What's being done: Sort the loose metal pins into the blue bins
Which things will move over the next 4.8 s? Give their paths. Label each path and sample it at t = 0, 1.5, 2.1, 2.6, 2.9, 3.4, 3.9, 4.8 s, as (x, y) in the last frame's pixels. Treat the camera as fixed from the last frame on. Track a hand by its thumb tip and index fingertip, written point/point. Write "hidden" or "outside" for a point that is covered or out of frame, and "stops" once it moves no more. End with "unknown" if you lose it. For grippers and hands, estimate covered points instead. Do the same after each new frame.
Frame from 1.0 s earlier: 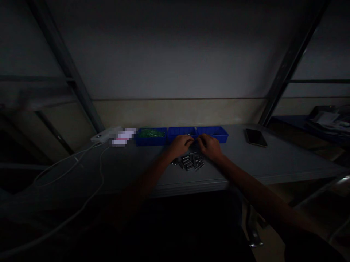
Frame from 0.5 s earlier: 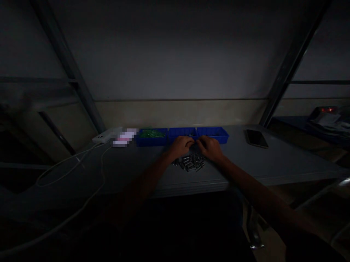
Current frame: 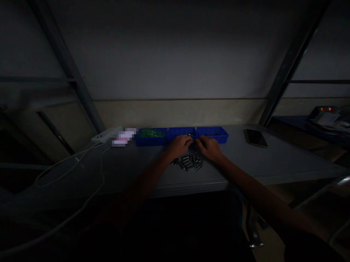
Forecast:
thin metal pin: (195, 140) (194, 140) (194, 140) (206, 135) (210, 135) hidden hidden hidden
thin metal pin: hidden hidden hidden hidden hidden (191, 147) (192, 144) (193, 140)
left hand: (192, 141)/(193, 144) (190, 140)/(190, 141) (191, 139)/(192, 140) (196, 147)/(195, 144) (194, 150)/(195, 150) (186, 150)/(189, 151) (190, 146)/(191, 146) (191, 138)/(190, 144)
right hand: (196, 140)/(198, 143) (196, 142)/(196, 143) (196, 141)/(196, 142) (207, 133)/(207, 139) (212, 132)/(213, 136) (195, 148)/(195, 147) (196, 145)/(195, 146) (195, 143)/(195, 143)

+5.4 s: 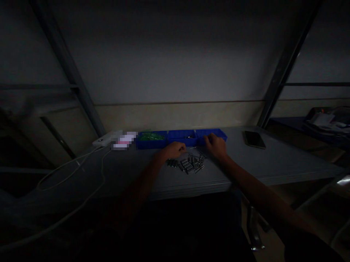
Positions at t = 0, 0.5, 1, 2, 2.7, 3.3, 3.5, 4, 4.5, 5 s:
thin metal pin: hidden (192, 143) (193, 142) (198, 141) hidden hidden hidden hidden hidden hidden
thin metal pin: hidden hidden hidden hidden (192, 146) (193, 143) (199, 139) (217, 134) hidden hidden
left hand: (184, 151)/(185, 152) (188, 144)/(189, 148) (190, 144)/(191, 143) (192, 154)/(193, 153) (187, 144)/(188, 146) (189, 142)/(189, 145) (190, 144)/(189, 145) (191, 149)/(191, 150) (183, 149)/(185, 150) (189, 144)/(190, 146)
right hand: (205, 137)/(207, 139) (195, 146)/(195, 146) (195, 144)/(194, 147) (198, 141)/(199, 143) (196, 147)/(195, 147) (195, 145)/(195, 146) (201, 139)/(201, 142) (216, 130)/(218, 135) (191, 146)/(194, 146) (193, 146)/(196, 152)

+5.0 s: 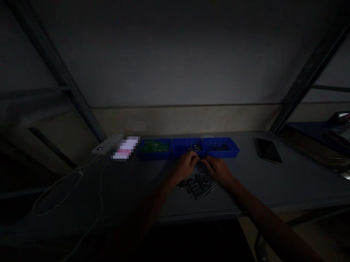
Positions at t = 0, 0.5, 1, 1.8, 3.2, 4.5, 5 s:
thin metal pin: (200, 159) (203, 158) (204, 158) (214, 152) hidden hidden hidden
thin metal pin: hidden hidden hidden hidden (208, 159) (206, 158) (219, 151)
left hand: (197, 158)/(198, 160) (202, 161)/(203, 165) (200, 158)/(199, 164) (203, 164)/(201, 164) (203, 161)/(205, 163) (203, 157)/(203, 158) (206, 173)/(205, 167)
right hand: (202, 161)/(204, 167) (204, 159)/(206, 167) (207, 155)/(207, 163) (214, 152)/(215, 159) (210, 156)/(213, 165) (209, 160)/(213, 167) (221, 150)/(220, 156)

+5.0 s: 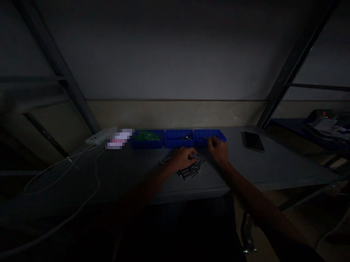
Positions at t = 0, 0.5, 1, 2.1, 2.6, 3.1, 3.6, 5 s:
thin metal pin: hidden hidden (191, 152) (194, 147) (196, 147) (206, 139) hidden hidden
thin metal pin: hidden hidden hidden hidden hidden hidden (191, 151) (205, 140)
left hand: (196, 160)/(195, 156) (190, 156)/(194, 155) (188, 153)/(188, 154) (190, 149)/(192, 151) (191, 150)/(193, 151) (194, 158)/(196, 158) (187, 149)/(188, 152) (195, 156)/(196, 158)
right hand: (209, 139)/(208, 146) (205, 139)/(205, 142) (194, 154)/(193, 152) (196, 149)/(196, 150) (199, 146)/(198, 150) (210, 139)/(212, 138) (195, 154)/(195, 155) (206, 141)/(206, 144)

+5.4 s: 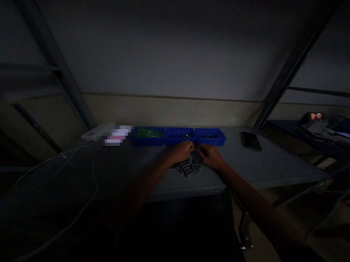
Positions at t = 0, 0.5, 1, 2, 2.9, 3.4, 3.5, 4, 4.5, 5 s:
thin metal pin: (195, 149) (197, 145) (197, 147) (210, 138) hidden hidden hidden hidden hidden hidden
thin metal pin: hidden hidden hidden hidden (196, 148) (197, 147) (197, 148) (199, 145) (199, 145) (215, 137)
left hand: (192, 149)/(194, 152) (192, 146)/(193, 145) (194, 145)/(195, 148) (196, 157)/(195, 157) (195, 147)/(196, 150) (196, 145)/(193, 150) (196, 144)/(193, 150) (195, 143)/(194, 145) (195, 142)/(194, 147) (191, 156)/(195, 155)
right hand: (196, 152)/(196, 152) (201, 146)/(200, 149) (200, 148)/(198, 148) (216, 137)/(216, 141) (197, 151)/(196, 152) (198, 150)/(198, 151) (198, 151)/(197, 152) (201, 147)/(199, 150) (202, 147)/(201, 149) (218, 137)/(218, 139)

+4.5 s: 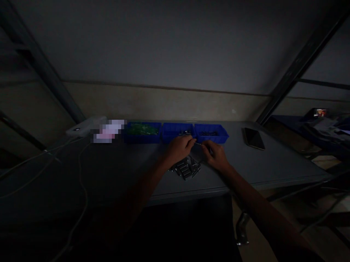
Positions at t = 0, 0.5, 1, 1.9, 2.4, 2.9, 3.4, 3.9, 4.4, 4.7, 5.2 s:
thin metal pin: (199, 144) (216, 135) (214, 136) hidden hidden hidden hidden hidden hidden hidden hidden
thin metal pin: hidden hidden hidden (197, 146) (197, 145) (215, 135) (211, 136) hidden hidden hidden hidden
left hand: (195, 141)/(193, 146) (190, 155)/(194, 154) (190, 155)/(191, 157) (193, 144)/(195, 145) (193, 142)/(192, 146) (190, 157)/(195, 161) (189, 161)/(192, 161) (192, 149)/(193, 151) (194, 145)/(194, 146) (195, 146)/(194, 148) (196, 148)/(197, 146)
right hand: (203, 147)/(201, 149) (220, 135)/(220, 137) (217, 136)/(218, 135) (201, 149)/(199, 148) (200, 148)/(199, 148) (219, 136)/(217, 139) (214, 137)/(216, 139) (198, 151)/(198, 148) (201, 149)/(199, 149) (202, 148)/(200, 150) (204, 145)/(203, 152)

